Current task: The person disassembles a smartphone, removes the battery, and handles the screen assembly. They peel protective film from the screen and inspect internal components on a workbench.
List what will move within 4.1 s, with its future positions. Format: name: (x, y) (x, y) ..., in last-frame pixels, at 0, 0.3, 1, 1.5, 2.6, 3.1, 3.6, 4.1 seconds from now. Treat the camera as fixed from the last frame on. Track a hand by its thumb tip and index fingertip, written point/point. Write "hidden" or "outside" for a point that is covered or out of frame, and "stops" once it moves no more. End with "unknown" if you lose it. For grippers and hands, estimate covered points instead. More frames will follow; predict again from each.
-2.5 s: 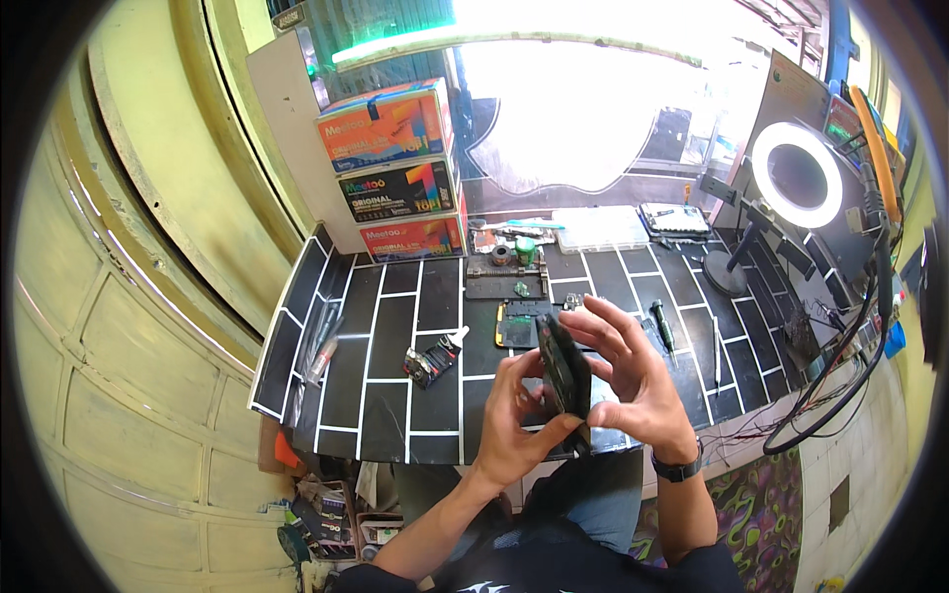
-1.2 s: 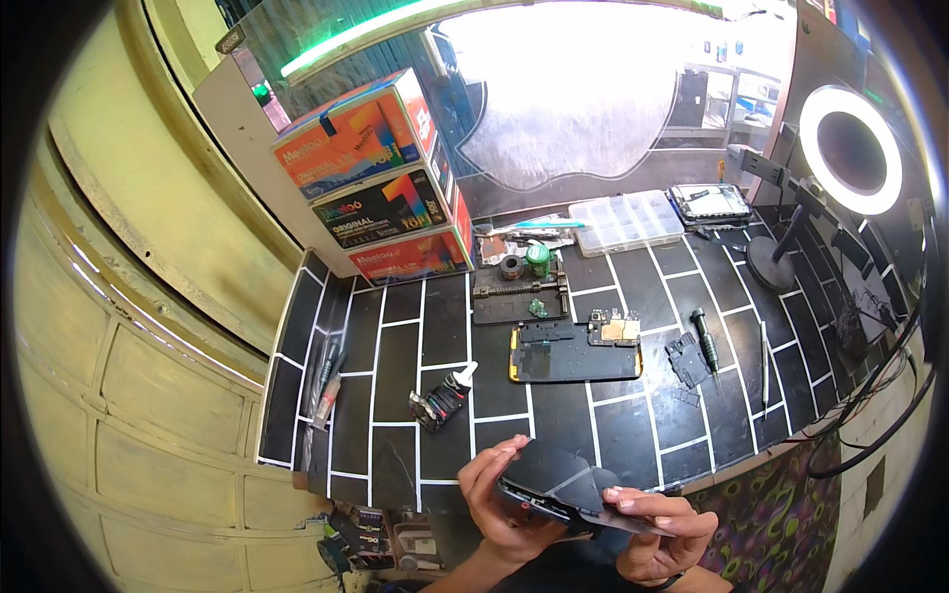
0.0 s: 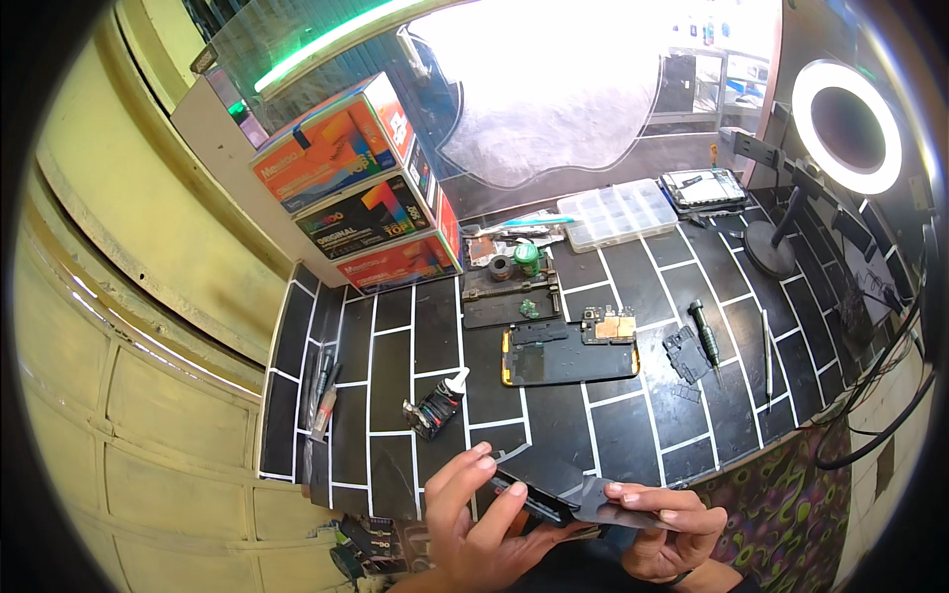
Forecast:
black smartphone with loose screen and orange flex cable: (531, 489) (532, 482) (533, 475) (544, 469) (515, 454) (517, 457) (512, 451) (511, 452)
thin glossy dark gray film sheet: (615, 507) (627, 516) (638, 508) (662, 504) (717, 467) (643, 387) stops
left hand: (585, 507)/(512, 477) (581, 520)/(518, 492) (587, 531)/(496, 483) (587, 518)/(494, 477) (506, 476)/(414, 441) (512, 491)/(423, 445) (514, 483)/(431, 444) (511, 478)/(429, 441)
right hand: (639, 524)/(671, 510) (629, 546)/(684, 519) (630, 536)/(696, 509) (650, 541)/(715, 500) (703, 456)/(729, 454) (629, 472)/(635, 444) (582, 471)/(590, 460) (603, 469)/(606, 453)

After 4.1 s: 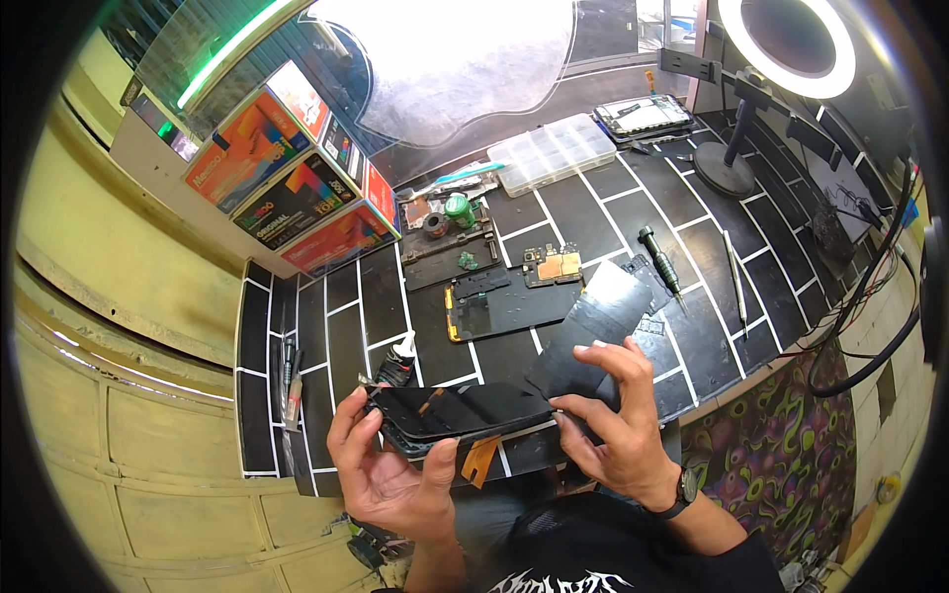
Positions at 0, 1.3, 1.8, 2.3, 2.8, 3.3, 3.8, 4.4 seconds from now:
black smartphone with loose screen and orange flex cable: (460, 414) (448, 422) (506, 430) (514, 419) (495, 420) (499, 412) (473, 409) (467, 417)
left hand: (458, 441)/(371, 411) (487, 441)/(392, 420) (551, 511)/(564, 506) (544, 527)/(558, 515) (523, 521)/(540, 509) (473, 497)/(315, 377) (512, 456)/(497, 379) (499, 459)/(474, 375)
right hand: (569, 421)/(566, 403) (571, 403)/(577, 389) (512, 410)/(533, 384) (490, 443)/(526, 368) (503, 469)/(532, 398) (513, 472)/(534, 366) (506, 493)/(521, 360) (522, 478)/(525, 369)

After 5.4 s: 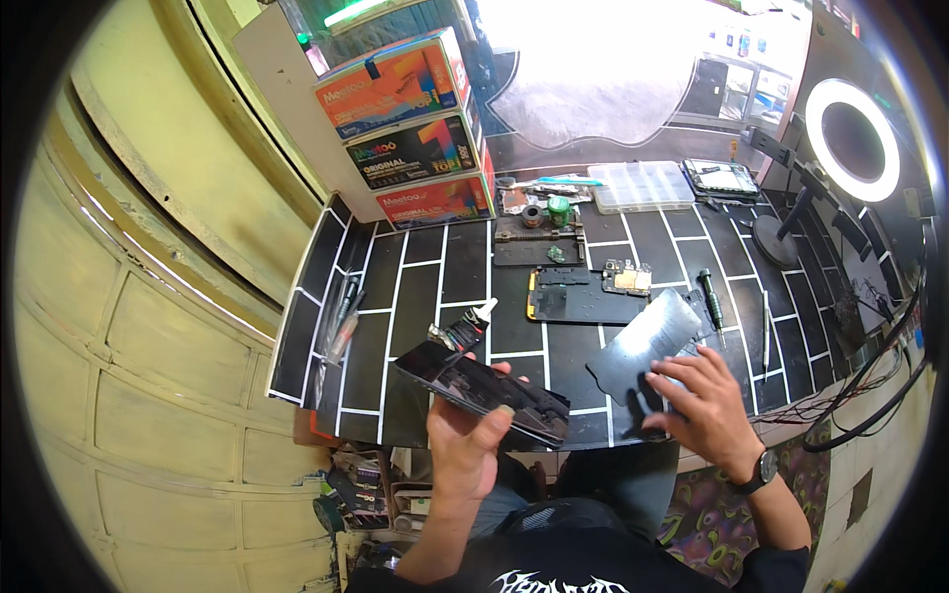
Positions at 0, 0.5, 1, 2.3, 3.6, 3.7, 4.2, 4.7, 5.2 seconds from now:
black smartphone with loose screen and orange flex cable: (483, 393) (479, 393) (486, 396) (515, 415) (534, 422) (536, 422) (544, 424) (549, 425) (555, 422)
thin glossy dark gray film sheet: (645, 347) (647, 406) (687, 347) (605, 528) (552, 542) (548, 543) (534, 547) (527, 548) (525, 549)
left hand: (504, 413)/(475, 358) (511, 418)/(468, 360) (517, 414)/(474, 361) (556, 430)/(480, 373) (429, 403)/(537, 381) (426, 396)/(541, 380) (461, 400)/(513, 372) (472, 402)/(515, 368) (478, 395)/(515, 362)
right hand: (647, 424)/(654, 377) (665, 442)/(650, 437) (688, 364)/(693, 352) (584, 477)/(584, 473) (563, 486)/(544, 471) (561, 484)/(540, 471) stops

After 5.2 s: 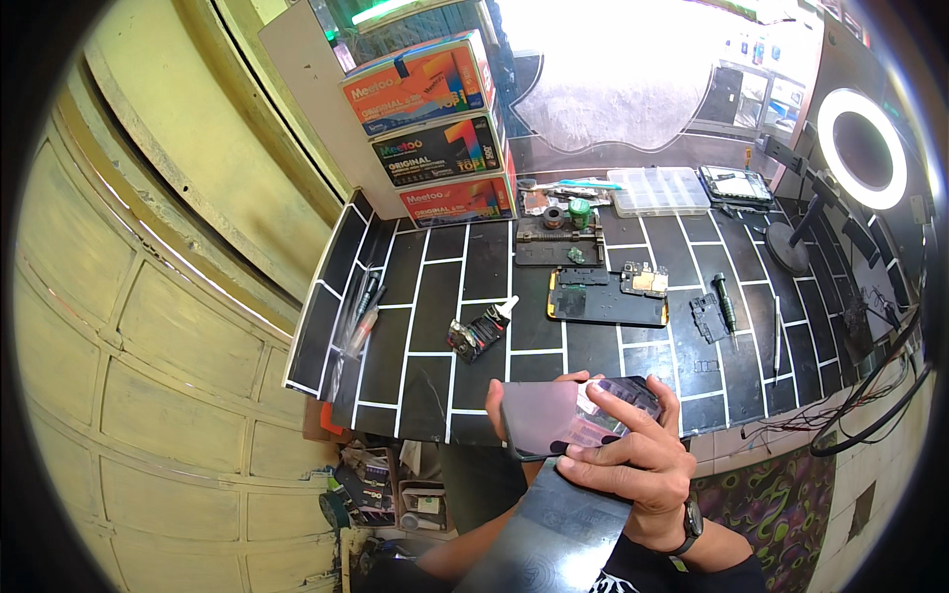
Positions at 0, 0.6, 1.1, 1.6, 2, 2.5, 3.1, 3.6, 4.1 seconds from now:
black smartphone with loose screen and orange flex cable: (575, 417) (579, 417) (582, 415) (567, 405) (530, 371) (541, 359) (587, 373) (602, 369) (597, 371)
thin glossy dark gray film sheet: (549, 537) (540, 537) (534, 539) (511, 535) (528, 537) (696, 323) (688, 337) stops
left hand: (501, 388)/(535, 359) (507, 393)/(529, 359) (510, 393)/(521, 355) (506, 383)/(479, 359) (579, 361)/(449, 351) (553, 376)/(480, 314) (509, 354)/(584, 330) (526, 360)/(602, 346) (521, 357)/(585, 345)
right hand: (576, 477)/(558, 467) (575, 477)/(555, 466) (570, 480)/(554, 465) (560, 475)/(546, 454) (586, 482)/(570, 459) (736, 365)/(737, 326) (664, 392)/(681, 332) (666, 361)/(668, 339) (677, 373)/(679, 350)

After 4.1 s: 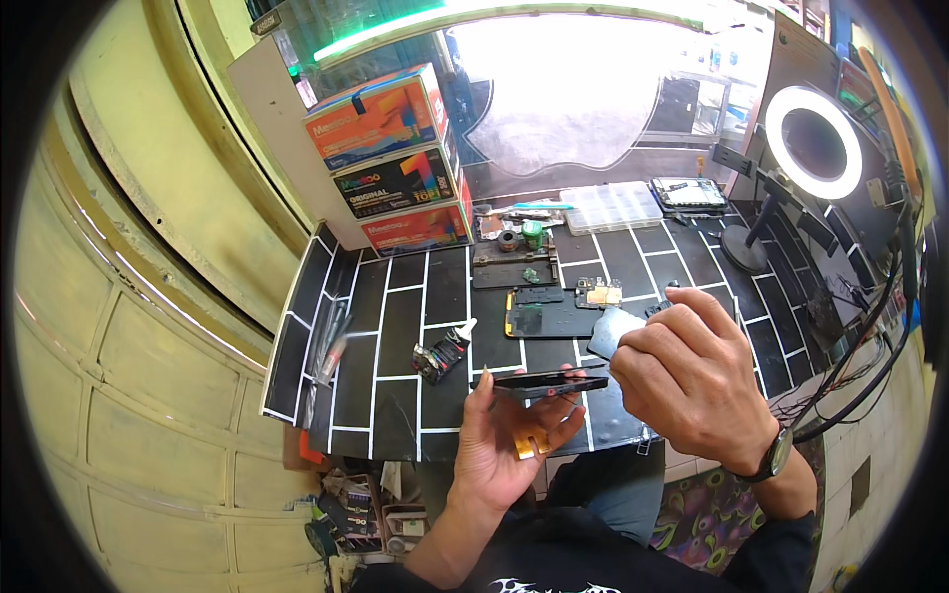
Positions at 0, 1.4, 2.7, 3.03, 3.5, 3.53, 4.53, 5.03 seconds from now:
black smartphone with loose screen and orange flex cable: (550, 382) (563, 441) (584, 381) (581, 364) (588, 326) (587, 324) (578, 476) (576, 475)
left hand: (477, 375)/(541, 360) (468, 418)/(561, 383) (494, 389)/(596, 378) (488, 376)/(590, 371) (493, 392)/(620, 397) (494, 393)/(622, 401) (475, 402)/(579, 392) (467, 395)/(577, 382)
right hand: (626, 378)/(624, 356) (612, 444)/(624, 419) (630, 374)/(633, 355) (623, 364)/(596, 349) (644, 301)/(622, 271) (642, 295)/(621, 265) (610, 511)/(617, 498) (604, 487)/(607, 481)

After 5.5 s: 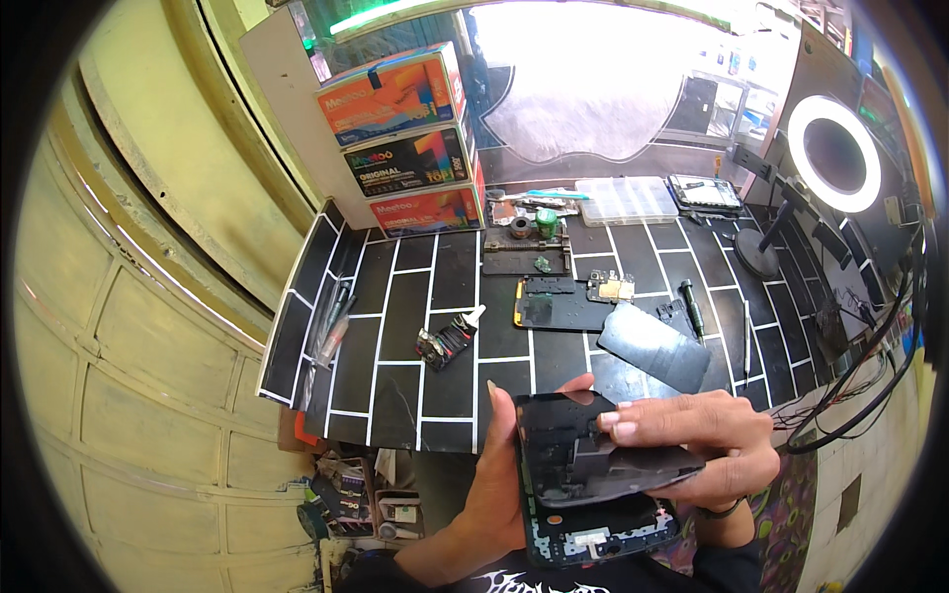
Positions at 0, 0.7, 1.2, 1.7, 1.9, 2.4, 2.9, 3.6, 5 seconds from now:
black smartphone with loose screen and orange flex cable: (593, 471) (568, 452) (544, 465) (562, 465) (563, 466) (565, 458) (568, 454) (559, 432) (521, 385)
left hand: (481, 388)/(587, 379) (560, 523)/(499, 345) (586, 502)/(532, 385) (576, 505)/(535, 394) (573, 505)/(539, 395) (577, 511)/(540, 383) (576, 517)/(538, 377) (582, 488)/(542, 383) (513, 393)/(463, 346)
right hand: (624, 500)/(650, 479) (683, 462)/(682, 475) (549, 536)/(545, 405) (552, 522)/(530, 429) (558, 524)/(529, 443) (560, 521)/(525, 441) (554, 516)/(532, 415) (545, 468)/(535, 379) (675, 370)/(703, 327)

